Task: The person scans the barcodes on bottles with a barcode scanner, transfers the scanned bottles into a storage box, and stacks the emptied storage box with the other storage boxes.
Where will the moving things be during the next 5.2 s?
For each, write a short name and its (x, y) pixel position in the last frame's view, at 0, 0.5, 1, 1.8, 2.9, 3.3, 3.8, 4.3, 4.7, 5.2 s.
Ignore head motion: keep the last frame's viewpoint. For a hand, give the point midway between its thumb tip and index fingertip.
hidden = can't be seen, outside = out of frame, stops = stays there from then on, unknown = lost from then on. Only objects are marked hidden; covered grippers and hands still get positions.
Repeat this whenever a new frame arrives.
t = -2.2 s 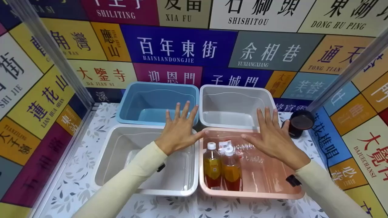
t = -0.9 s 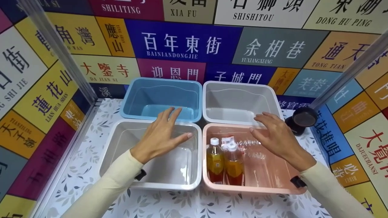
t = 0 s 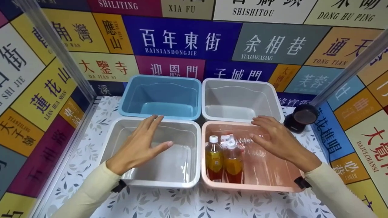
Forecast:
left hand: (172, 126) (160, 128) (144, 134) (129, 145) (117, 156) (116, 159) stops
right hand: (254, 126) (255, 128) (253, 131) (248, 134) (237, 139) (236, 142) (235, 145) (234, 151) (235, 153) (236, 148)

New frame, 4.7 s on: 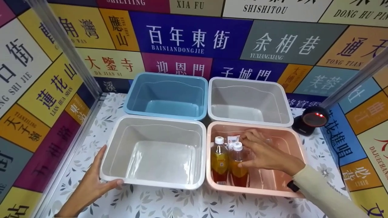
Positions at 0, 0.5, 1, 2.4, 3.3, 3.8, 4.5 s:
amber tea bottle with white cap: (239, 167) (240, 165) (247, 159) (273, 146) (293, 136) (302, 132) (313, 130)
right hand: (241, 155) (242, 150) (252, 144) (285, 134) (311, 126) (318, 121) (330, 120)

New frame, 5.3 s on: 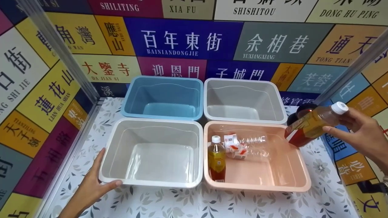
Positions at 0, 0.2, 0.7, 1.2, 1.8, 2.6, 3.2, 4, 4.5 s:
amber tea bottle with white cap: (313, 125) (315, 126) (319, 127) (324, 128) (323, 133) (317, 138) (315, 140) (316, 137) (320, 134)
right hand: (330, 114) (332, 114) (334, 115) (342, 117) (337, 122) (327, 131) (323, 133) (326, 129) (331, 126)

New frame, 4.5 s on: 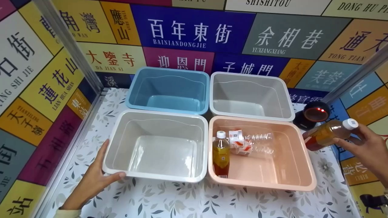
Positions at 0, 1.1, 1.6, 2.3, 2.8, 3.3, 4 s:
amber tea bottle with white cap: (328, 134) (332, 128) (333, 126) (330, 123) (326, 122) (322, 120) (316, 115)
right hand: (341, 126) (350, 119) (353, 116) (350, 111) (342, 110) (333, 110) (322, 106)

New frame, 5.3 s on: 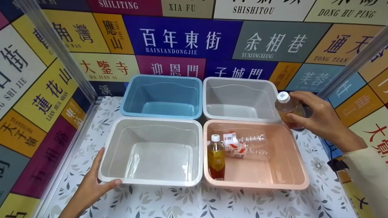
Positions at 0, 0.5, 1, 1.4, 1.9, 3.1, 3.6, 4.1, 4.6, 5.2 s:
amber tea bottle with white cap: (290, 111) (287, 108) (282, 106) (278, 104) (273, 102) (266, 104) (263, 105) (258, 108) (255, 109) (254, 110)
right hand: (290, 104) (284, 100) (280, 99) (276, 99) (271, 98) (265, 98) (262, 99) (258, 103) (255, 106) (255, 108)

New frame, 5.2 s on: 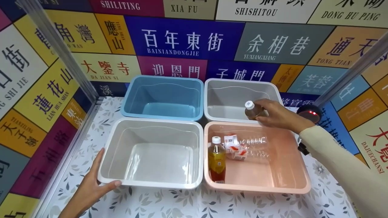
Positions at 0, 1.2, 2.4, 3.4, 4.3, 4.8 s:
amber tea bottle with white cap: (255, 112) (233, 118) stops
right hand: (256, 110) (259, 110) (250, 117) (247, 127) (240, 134) (234, 137)

